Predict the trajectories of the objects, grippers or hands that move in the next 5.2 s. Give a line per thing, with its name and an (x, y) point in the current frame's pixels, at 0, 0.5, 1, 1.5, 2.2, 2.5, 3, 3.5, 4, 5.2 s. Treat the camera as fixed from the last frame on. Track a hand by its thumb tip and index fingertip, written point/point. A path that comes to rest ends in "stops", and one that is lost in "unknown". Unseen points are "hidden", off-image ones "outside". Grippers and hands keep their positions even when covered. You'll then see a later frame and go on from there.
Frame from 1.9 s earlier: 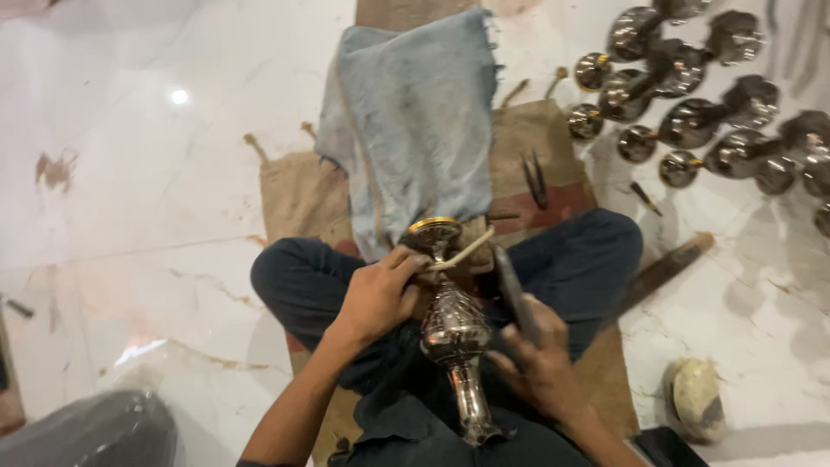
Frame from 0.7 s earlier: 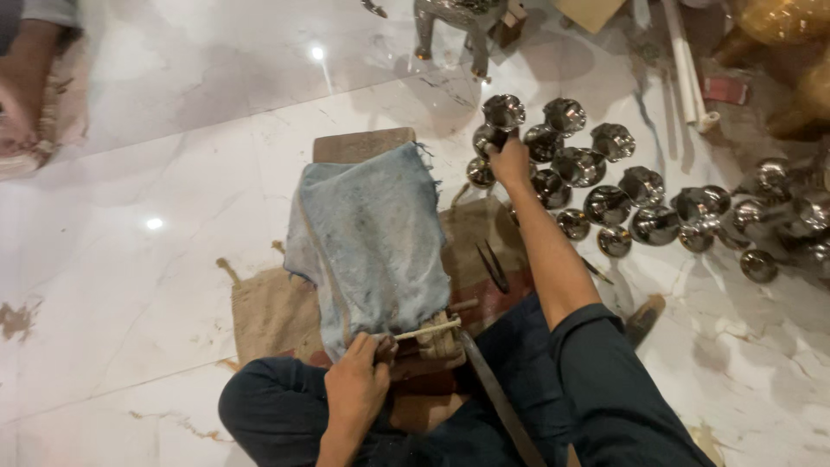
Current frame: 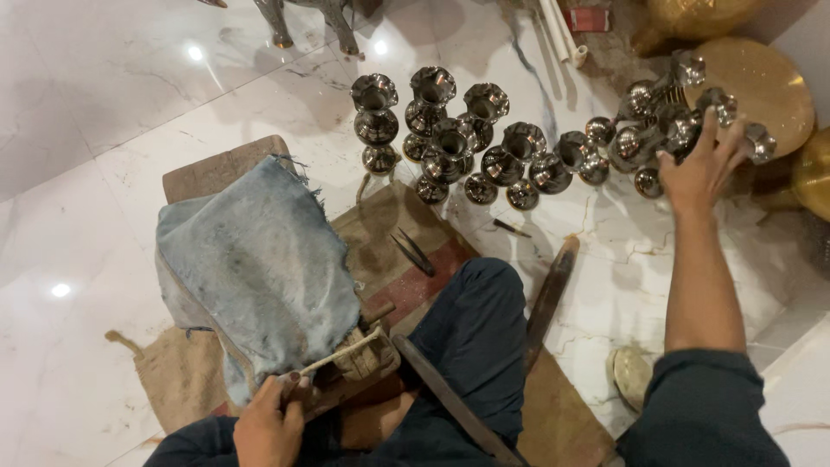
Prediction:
engraved metal vase: (677, 130) (616, 201) (418, 401) (340, 446) (321, 457) (324, 448) stops
long dark wooden mallet bar: (456, 405) (456, 405) (456, 405) (456, 405) (456, 405) (430, 384) (490, 304) (401, 276) (432, 213) (393, 248)
small metal chisel: (290, 383) (301, 379) (286, 375) (246, 382) (275, 388) (254, 321) (316, 303) (311, 303) (313, 300) (258, 336)
pale rope loop: (340, 353) (329, 363) (297, 398) (289, 399) (279, 395) stops
left hand: (300, 388)/(294, 379) (305, 391)/(306, 375) (300, 370)/(291, 363) (261, 376)/(255, 371) (276, 391)/(284, 378) (254, 338)/(249, 313) (324, 325)/(321, 281) (324, 323)/(320, 290) (324, 321)/(320, 286) (292, 329)/(254, 314)
right hand: (655, 143)/(716, 87) (633, 192)/(637, 184) (499, 397)/(520, 371) outside outside (426, 411)/(420, 360) (473, 356)/(486, 304) (409, 287)/(383, 236) (412, 276)/(428, 219) (406, 298)/(397, 231)

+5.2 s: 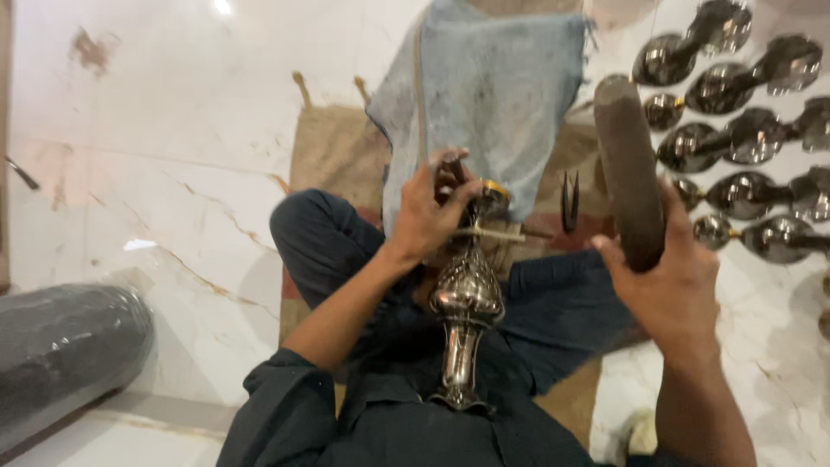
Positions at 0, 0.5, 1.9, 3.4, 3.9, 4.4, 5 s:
engraved metal vase: (466, 293) (466, 293) (466, 293) (552, 289) (537, 277) (522, 270) (455, 294)
long dark wooden mallet bar: (633, 188) (594, 144) (610, 230) hidden hidden hidden (514, 288)
small metal chisel: (449, 169) (440, 186) (546, 206) hidden hidden hidden (518, 156)
left hand: (478, 185)/(461, 148) (471, 196)/(456, 177) (513, 220)/(564, 193) unknown
right hand: (599, 238)/(669, 178) (603, 193)/(622, 152) (609, 279)/(652, 254) (536, 345)/(555, 313) (522, 318)/(538, 283) (504, 303)/(523, 267) (449, 365)/(455, 350)

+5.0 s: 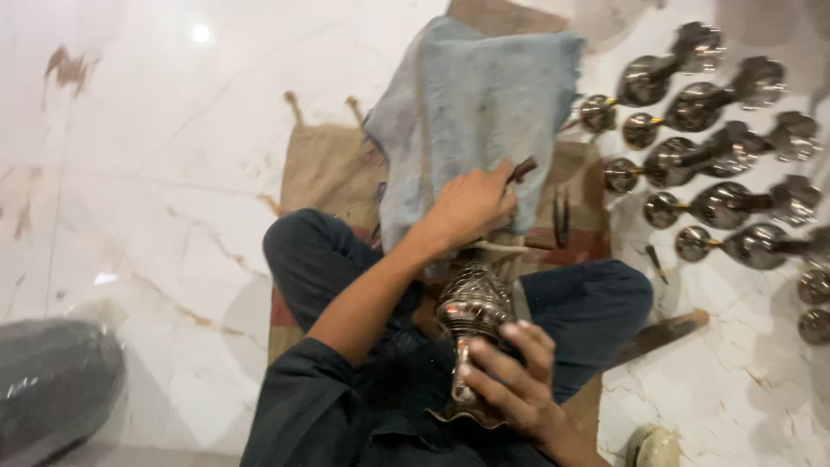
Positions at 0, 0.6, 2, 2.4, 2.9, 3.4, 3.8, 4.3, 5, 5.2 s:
long dark wooden mallet bar: (521, 305) (521, 305) (614, 157) (608, 198) (598, 209) (525, 154) (586, 199) (551, 279) (652, 198) (601, 196)
small metal chisel: (519, 173) (462, 159) (497, 183) (505, 189) (475, 197) (429, 198) (450, 200) (521, 198) (491, 190) (490, 190)
left hand: (516, 193)/(509, 171) (454, 178)/(461, 159) (501, 207)/(505, 179) (504, 213)/(518, 185) (485, 207)/(486, 182) (458, 199)/(445, 180) (465, 193)/(462, 178) (494, 202)/(511, 194) (500, 211)/(504, 180) (495, 212)/(499, 186)
right hand: (464, 387)/(472, 370) (448, 370)/(480, 363) (597, 224)/(609, 150) (605, 238)/(636, 169) (592, 219)/(594, 148) (551, 182)/(534, 104) (583, 216)/(566, 149) (523, 315)/(521, 278) (588, 240)/(634, 195) (596, 211)/(605, 143)

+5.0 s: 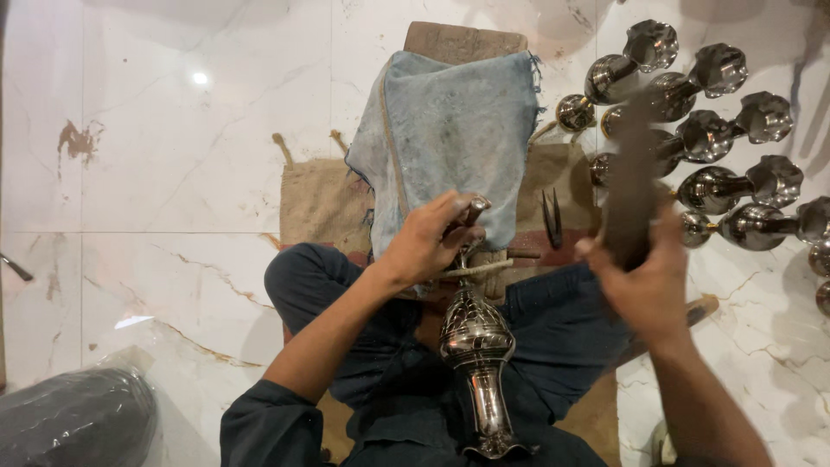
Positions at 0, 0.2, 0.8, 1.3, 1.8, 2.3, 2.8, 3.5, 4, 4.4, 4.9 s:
long dark wooden mallet bar: (630, 201) (577, 207) (556, 203) (548, 197) (465, 161) (557, 231) (546, 306) (585, 246) (548, 188) (586, 236) (603, 244)
small metal chisel: (469, 214) (469, 213) (465, 222) (455, 230) (408, 240) (453, 228) (497, 216) (466, 225) (462, 222) (465, 238) (446, 245)
left hand: (481, 233)/(481, 203) (477, 234)/(478, 209) (472, 237)/(477, 213) (470, 237)/(466, 219) (440, 234)/(423, 224) (433, 232)/(425, 214) (473, 231)/(489, 213) (478, 246)/(476, 214) (474, 245)/(472, 215) (473, 252)/(476, 230) (460, 245)/(453, 231)
right hand: (573, 249)/(613, 200) (576, 221)/(573, 156) (569, 227)/(577, 163) (574, 239)/(534, 185) (501, 212)/(472, 142) (536, 259)/(513, 193) (526, 356)/(513, 320) (556, 294)/(599, 235) (568, 229)/(544, 164) (576, 245)/(567, 180) (580, 254)/(549, 195)

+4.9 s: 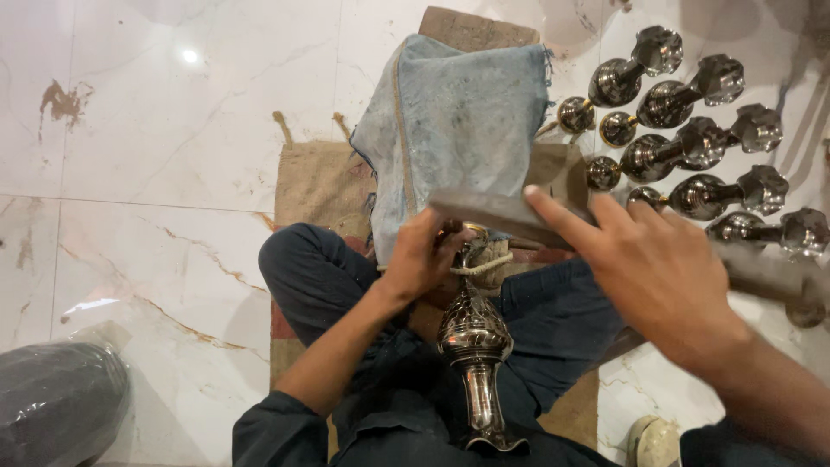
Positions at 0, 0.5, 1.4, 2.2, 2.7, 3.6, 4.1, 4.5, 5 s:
engraved metal vase: (473, 332) (470, 339) (616, 138) (594, 140) stops
engraved metal vase: hidden hidden outside outside outside (519, 309) (467, 309) stops
long dark wooden mallet bar: (603, 237) (515, 336) (531, 365) (531, 365) (531, 365) (531, 365) (531, 365) (531, 365) (544, 325)
small metal chisel: (449, 231) (443, 261) (442, 249) (411, 243) (429, 246) (448, 229) (405, 214) (437, 220) (495, 193)
pale rope loop: (477, 270) (481, 265) (485, 248) (469, 248) (493, 246) (493, 258) (470, 260) (493, 235) (493, 235)
left hand: (462, 231)/(456, 217) (434, 279)/(452, 258) (440, 256)/(446, 246) (404, 256)/(415, 238) (422, 254)/(433, 239) (448, 238)/(452, 228) (422, 224)/(422, 215) (436, 222)/(447, 210) (495, 216)/(501, 185)
right hand: (582, 245)/(557, 184) (498, 365)/(522, 323) (610, 119)/(629, 109) outside outside (578, 364)/(593, 352) (472, 405)/(482, 406) (494, 383)/(509, 384) (538, 340)/(553, 308)

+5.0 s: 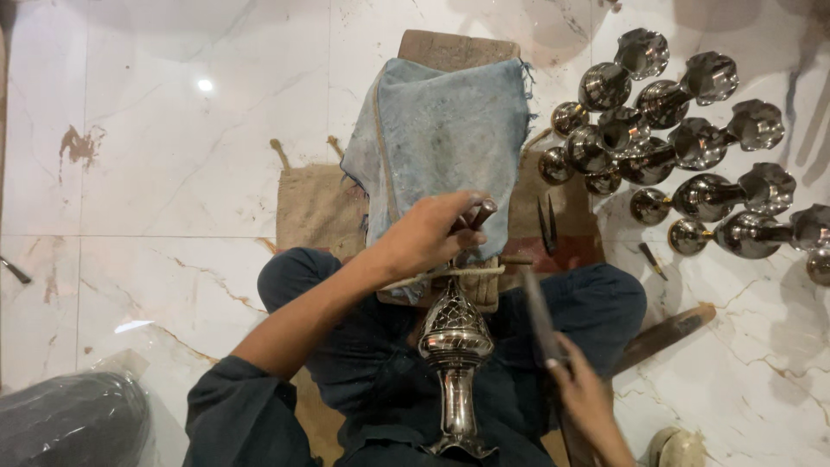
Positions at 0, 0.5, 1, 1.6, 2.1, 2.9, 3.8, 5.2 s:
long dark wooden mallet bar: (549, 344) (576, 227) (571, 221) (637, 198) (564, 219) (568, 217) (550, 305) (588, 251)
small metal chisel: (479, 215) (483, 219) (480, 213) (473, 216) (417, 223) (486, 222) (434, 205) (474, 227)
left hand: (481, 239)/(485, 206) (480, 241)/(496, 211) (479, 235)/(490, 209) (478, 239)/(485, 217) (442, 232)/(430, 211) (481, 243)/(486, 218) (447, 222)/(450, 200) (475, 248)/(483, 224)
right hand: (543, 359)/(558, 324) (578, 253)/(611, 210) (569, 247)/(588, 178) (580, 259)/(610, 197) (570, 239)/(571, 176) (584, 248)/(597, 188) (511, 332)/(529, 290) (574, 260)/(571, 193)

